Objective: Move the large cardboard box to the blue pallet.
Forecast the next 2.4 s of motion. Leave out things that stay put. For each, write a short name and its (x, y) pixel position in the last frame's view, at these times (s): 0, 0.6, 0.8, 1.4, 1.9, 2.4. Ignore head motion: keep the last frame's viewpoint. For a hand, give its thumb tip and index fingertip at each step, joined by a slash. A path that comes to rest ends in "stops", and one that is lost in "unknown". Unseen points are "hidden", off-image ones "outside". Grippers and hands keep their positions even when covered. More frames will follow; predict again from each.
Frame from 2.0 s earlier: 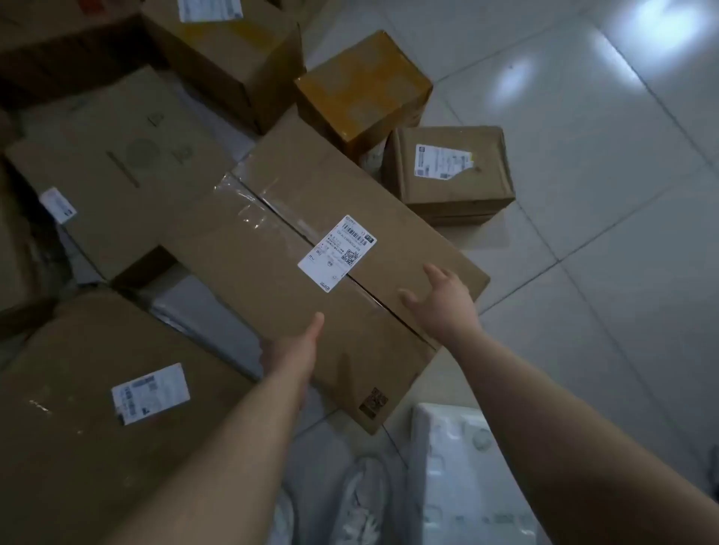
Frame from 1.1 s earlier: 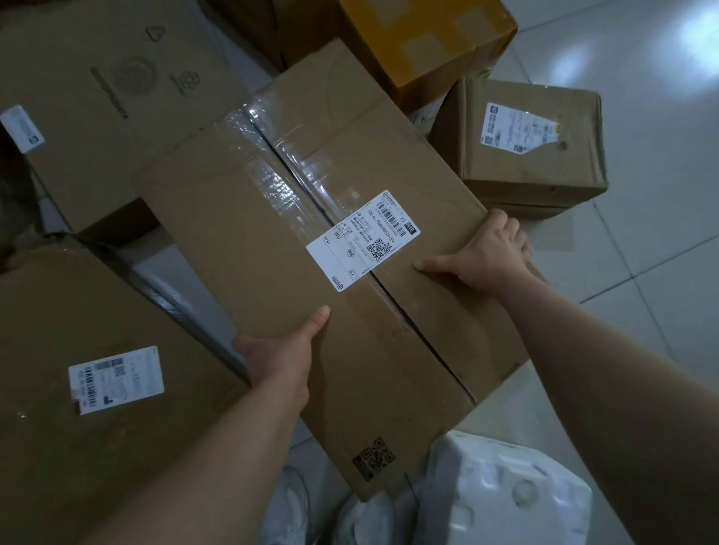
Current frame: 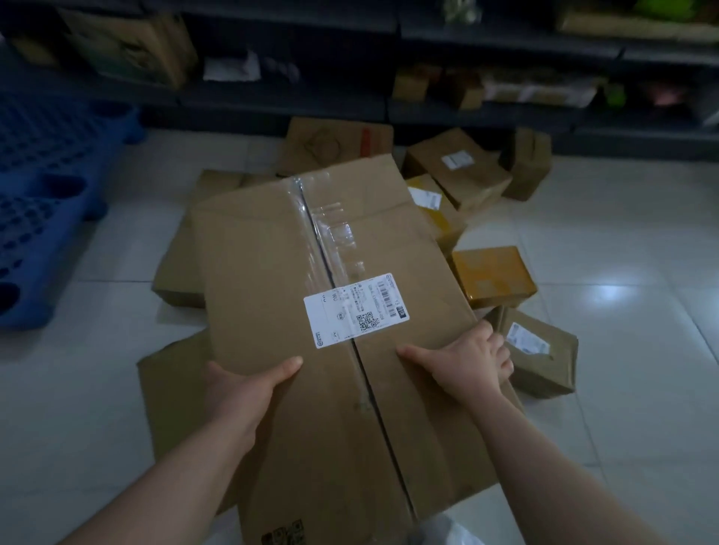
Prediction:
large cardboard box with QR code: (351, 335) outside outside outside outside outside
left hand: (301, 357)/(239, 356) outside outside outside outside outside
right hand: (398, 344)/(484, 321) outside/(174, 229) outside outside outside outside

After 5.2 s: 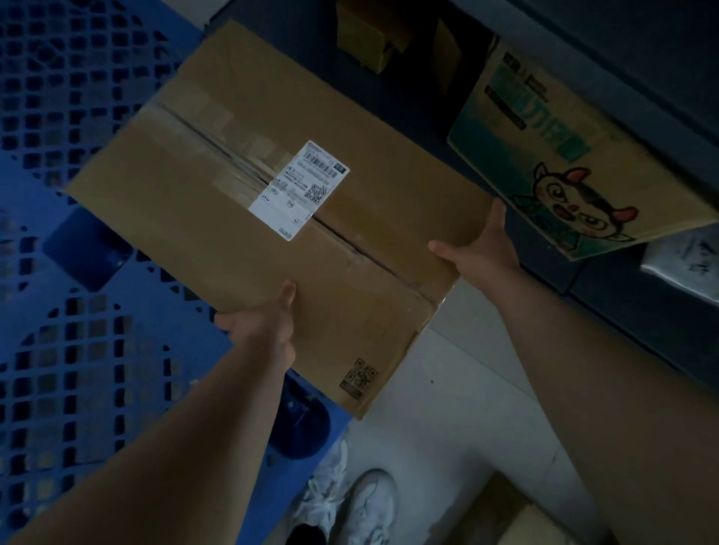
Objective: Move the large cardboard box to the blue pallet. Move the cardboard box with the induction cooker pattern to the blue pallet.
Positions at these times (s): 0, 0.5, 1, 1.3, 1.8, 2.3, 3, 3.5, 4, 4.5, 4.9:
large cardboard box with QR code: (286, 205) (285, 204) (289, 209) (358, 197) stops
left hand: (286, 277)/(223, 316) (292, 282)/(208, 317) (305, 296)/(224, 314) (417, 282)/(372, 268) outside outside outside outside outside outside outside
right hand: (431, 242)/(503, 198) (424, 252)/(488, 179) (439, 267)/(488, 213) (528, 296)/(577, 256) outside outside outside outside outside outside outside

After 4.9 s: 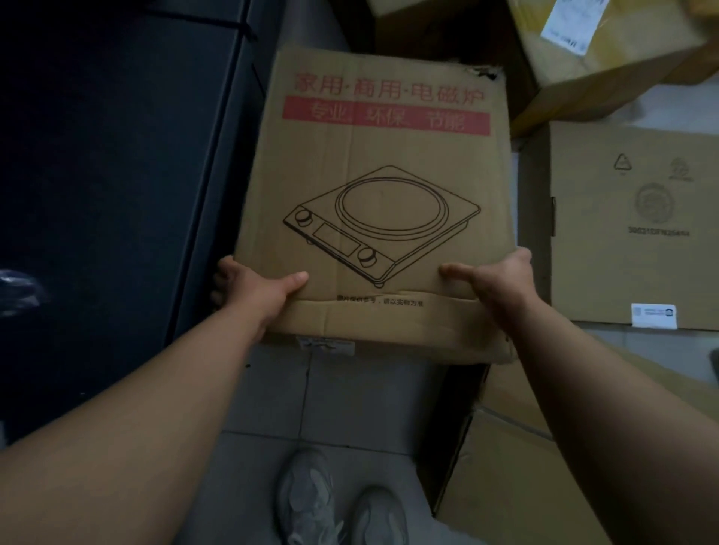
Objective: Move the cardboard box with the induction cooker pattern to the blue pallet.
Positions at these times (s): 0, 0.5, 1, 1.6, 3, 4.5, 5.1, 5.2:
induction cooker box with red print: (380, 208) (401, 196) (420, 284) outside outside outside outside outside
left hand: (303, 271)/(231, 256) (275, 332)/(135, 304) outside unknown
right hand: (445, 265)/(503, 250) (557, 292)/(638, 260) unknown

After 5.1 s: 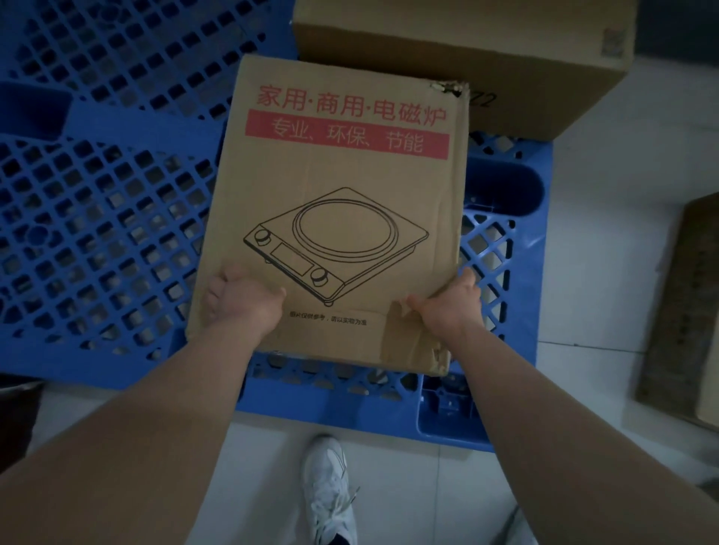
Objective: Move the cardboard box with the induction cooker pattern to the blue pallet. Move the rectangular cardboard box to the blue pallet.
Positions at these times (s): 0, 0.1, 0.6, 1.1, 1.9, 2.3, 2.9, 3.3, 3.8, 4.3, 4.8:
induction cooker box with red print: (335, 219) (256, 198) stops
rectangular taped cardboard box: (685, 315) (685, 315) (685, 315) (685, 315) (685, 315) (695, 304) (717, 310) outside outside (608, 307) (542, 286)
left hand: (280, 284)/(219, 261) (305, 275)/(248, 254) (611, 285)/(561, 266) outside outside outside/(686, 321) outside/(713, 308) outside outside (717, 390)/(551, 341) (539, 329)/(445, 299)
right hand: (404, 293)/(464, 267) (420, 292)/(479, 263) outside outside outside outside outside outside outside outside (651, 362)/(667, 354)

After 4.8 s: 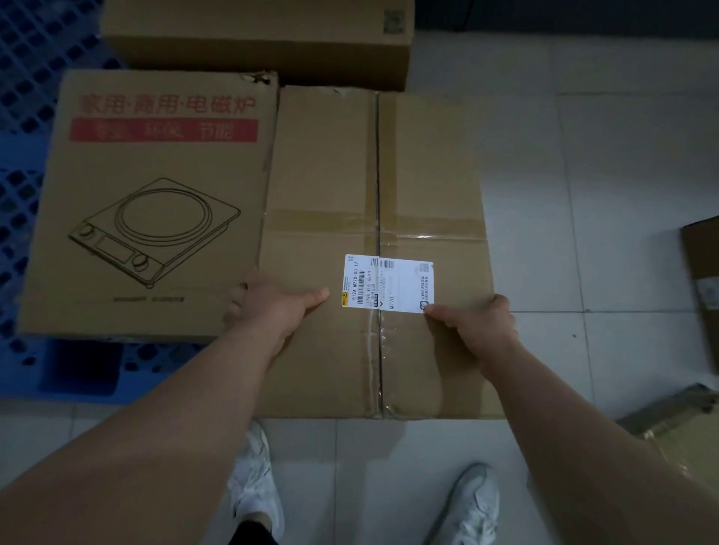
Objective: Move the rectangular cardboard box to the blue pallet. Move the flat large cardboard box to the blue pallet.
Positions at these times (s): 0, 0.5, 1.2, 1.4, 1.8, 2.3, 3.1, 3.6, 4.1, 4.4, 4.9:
rectangular taped cardboard box: (379, 253) (336, 241) (313, 231) (314, 230) (310, 233) (306, 233) (277, 252) (261, 271) stops
left hand: (329, 287)/(255, 271) (287, 286)/(215, 274) (275, 306)/(223, 264) (272, 311)/(223, 265) (228, 300)/(189, 270) (202, 301)/(162, 256) (232, 389)/(201, 305) (235, 360)/(213, 325) unknown
right hand: (422, 304)/(476, 301) (379, 301)/(432, 292) (362, 304)/(406, 285) (368, 303)/(407, 282) (331, 307)/(385, 259) (269, 300)/(308, 242) (314, 397)/(319, 302) (318, 363)/(349, 309) unknown

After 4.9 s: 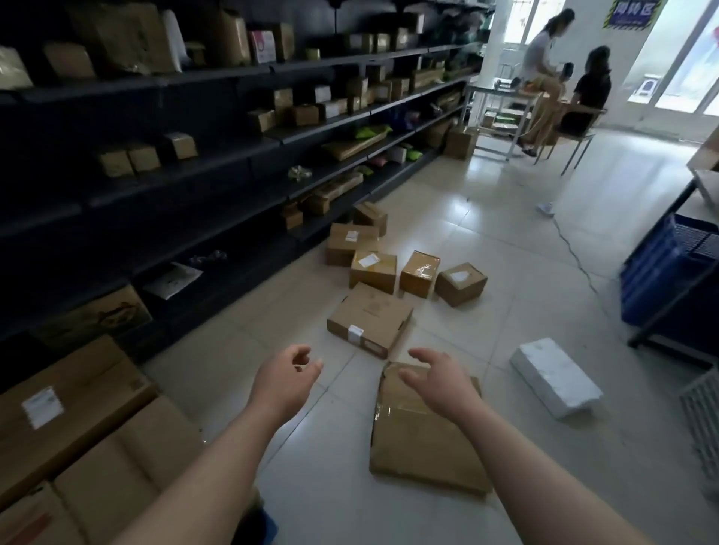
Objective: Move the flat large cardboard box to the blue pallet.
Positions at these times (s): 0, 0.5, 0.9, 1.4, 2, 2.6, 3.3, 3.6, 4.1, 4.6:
flat large worn cardboard box: (427, 429) (427, 429) (427, 429) (427, 429) (427, 429) (432, 420) (411, 405) (389, 385) (314, 397) (212, 492)
left hand: (319, 359)/(309, 347) (435, 328)/(421, 321) (424, 318)/(413, 316) (415, 354)/(406, 355) (415, 424)/(390, 426) (403, 440)/(374, 436) (388, 421)/(352, 426) (370, 405)/(329, 423) (304, 440)/(257, 488) outside
right hand: (400, 369)/(409, 348) (504, 352)/(509, 342) (488, 341)/(494, 338) (475, 368)/(482, 370) (455, 435)/(478, 442) (459, 448)/(496, 446) (447, 419)/(481, 420) (427, 389)/(459, 381) (360, 379)/(386, 350) (263, 453)/(293, 404)

